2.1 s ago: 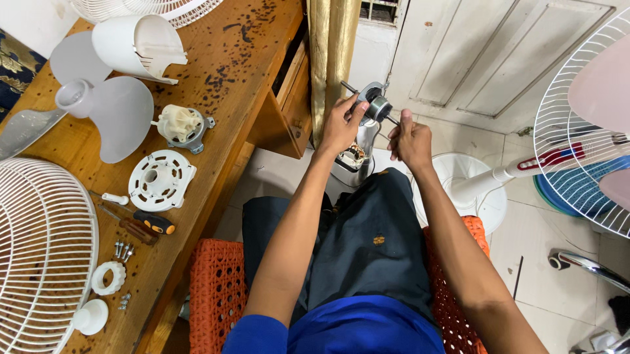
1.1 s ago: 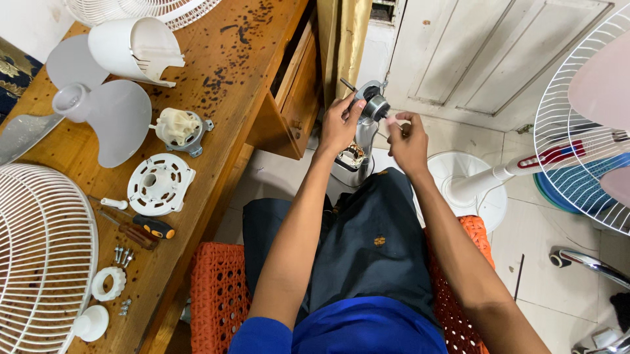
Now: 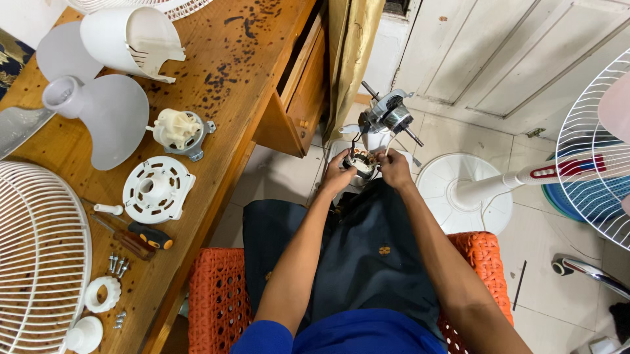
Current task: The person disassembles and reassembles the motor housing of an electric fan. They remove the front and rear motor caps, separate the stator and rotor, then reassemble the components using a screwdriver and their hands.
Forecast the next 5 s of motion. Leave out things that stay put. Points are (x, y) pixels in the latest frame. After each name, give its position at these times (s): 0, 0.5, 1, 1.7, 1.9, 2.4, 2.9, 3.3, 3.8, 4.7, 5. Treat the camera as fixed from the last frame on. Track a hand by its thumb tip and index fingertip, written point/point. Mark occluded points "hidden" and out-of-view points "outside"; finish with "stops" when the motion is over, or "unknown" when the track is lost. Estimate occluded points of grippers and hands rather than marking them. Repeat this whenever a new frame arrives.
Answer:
copper-wound motor stator: (363, 163) (361, 170) (347, 168) (363, 179) (381, 180) (414, 179) (444, 167) (450, 162) (450, 158) (420, 126) (419, 125)
left hand: (355, 169)/(350, 150) (357, 158)/(358, 159) (333, 152)/(341, 154) (353, 167)/(356, 161) (368, 172)/(371, 163) (417, 172)/(409, 161) (421, 160)/(423, 152) (389, 161)/(394, 159) (412, 173)/(416, 164) (373, 138)/(375, 135) (369, 122)/(373, 88)
right hand: (380, 153)/(376, 156) (383, 152)/(377, 158) (372, 147)/(364, 149) (372, 174)/(378, 158) (395, 161)/(388, 163) (433, 157)/(433, 142) (412, 169)/(452, 139) (440, 155)/(448, 141) (435, 159)/(458, 128) (393, 139)/(433, 97) (392, 141)/(430, 99)

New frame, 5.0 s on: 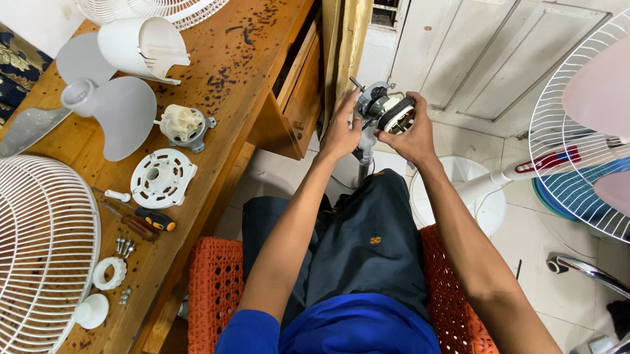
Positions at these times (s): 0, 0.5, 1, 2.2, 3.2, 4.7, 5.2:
left hand: (356, 118)/(358, 86) (357, 121)/(367, 90) (365, 111)/(370, 90) (369, 102)/(371, 93) (374, 102)/(370, 91) (374, 133)/(366, 102) (368, 132)/(368, 127)
right hand: (376, 133)/(409, 94) (376, 130)/(407, 92) (376, 126)/(407, 87) (374, 125)/(400, 87) (372, 121)/(400, 86) (397, 89)/(387, 117) (396, 94)/(393, 111)

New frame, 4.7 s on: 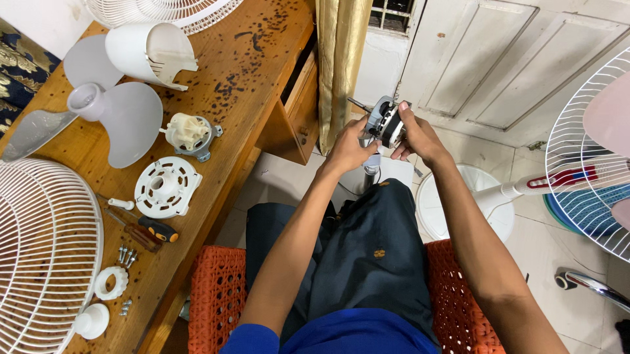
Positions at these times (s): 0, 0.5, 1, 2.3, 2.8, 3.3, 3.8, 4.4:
left hand: (380, 145)/(373, 112) (374, 143)/(374, 138) (370, 138)/(368, 153) (368, 135)/(368, 104) (366, 133)/(368, 107) (374, 115)/(367, 105) (374, 117)/(376, 115) (373, 121)/(377, 111)
right hand: (404, 102)/(393, 129) (404, 107)/(400, 123) (387, 129)/(404, 108) (381, 142)/(403, 96) (380, 133)/(416, 101) (381, 136)/(409, 102) (387, 126)/(407, 102) (397, 107)/(391, 125)

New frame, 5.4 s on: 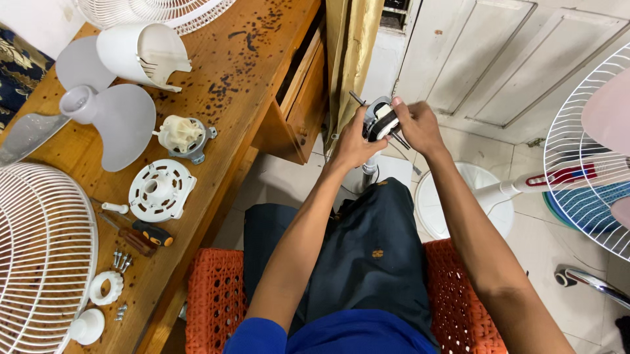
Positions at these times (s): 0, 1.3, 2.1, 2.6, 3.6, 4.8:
copper-wound motor stator: (384, 123) (380, 123) (383, 117) (384, 121) (384, 113) (383, 109)
grey metal front motor cap: (376, 110) (383, 111) (382, 106) (384, 110) (386, 101) (380, 89)
left hand: (388, 140)/(369, 106) (378, 138)/(367, 105) (381, 131)/(367, 108) (383, 136)/(368, 109) (375, 125)/(371, 98) (372, 106)/(367, 95)
right hand: (394, 100)/(401, 125) (409, 93)/(401, 106) (413, 95)/(397, 107) (412, 97)/(400, 110) (396, 120)/(400, 103) (405, 94)/(391, 101)

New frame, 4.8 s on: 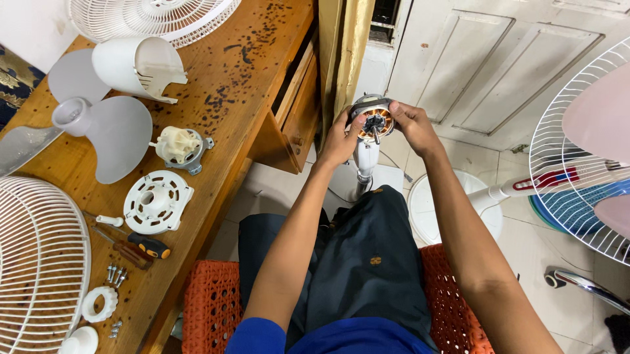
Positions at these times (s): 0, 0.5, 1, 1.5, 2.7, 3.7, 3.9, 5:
left hand: (363, 116)/(357, 105) (366, 116)/(356, 108) (368, 114)/(357, 106) (367, 121)/(352, 102) (363, 107)/(347, 110) (348, 108)/(351, 136) (346, 107)/(352, 135) (363, 117)/(349, 109)
right hand: (394, 103)/(380, 110) (394, 97)/(380, 111) (395, 94)/(381, 108) (399, 92)/(386, 93) (394, 96)/(382, 114) (388, 99)/(377, 114) (386, 100)/(377, 113) (396, 100)/(383, 108)

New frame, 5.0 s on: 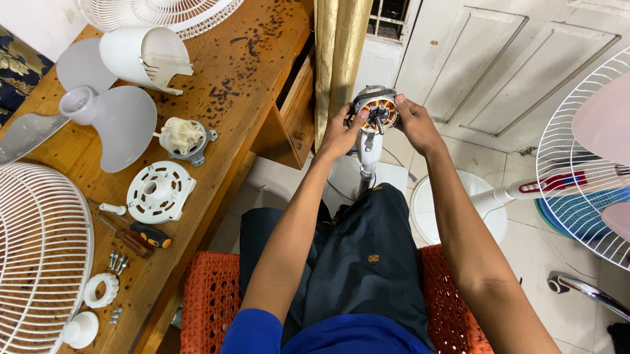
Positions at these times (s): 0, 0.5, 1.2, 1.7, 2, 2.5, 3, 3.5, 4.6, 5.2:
left hand: (367, 112)/(354, 104) (365, 111)/(352, 102) (366, 111)/(362, 104) (362, 87)/(353, 91) (363, 91)/(364, 101) (359, 89)/(365, 98) (354, 92)/(360, 99) (356, 89)/(363, 97) (364, 109)/(353, 102) (363, 121)/(348, 103)
right hand: (400, 96)/(388, 103) (388, 111)/(385, 99) (387, 107)/(387, 93) (386, 110)/(384, 98) (408, 80)/(390, 95) (408, 78)/(389, 96) (401, 76)/(389, 98) (392, 87)/(385, 108) (401, 100)/(395, 93) (389, 120)/(408, 108)

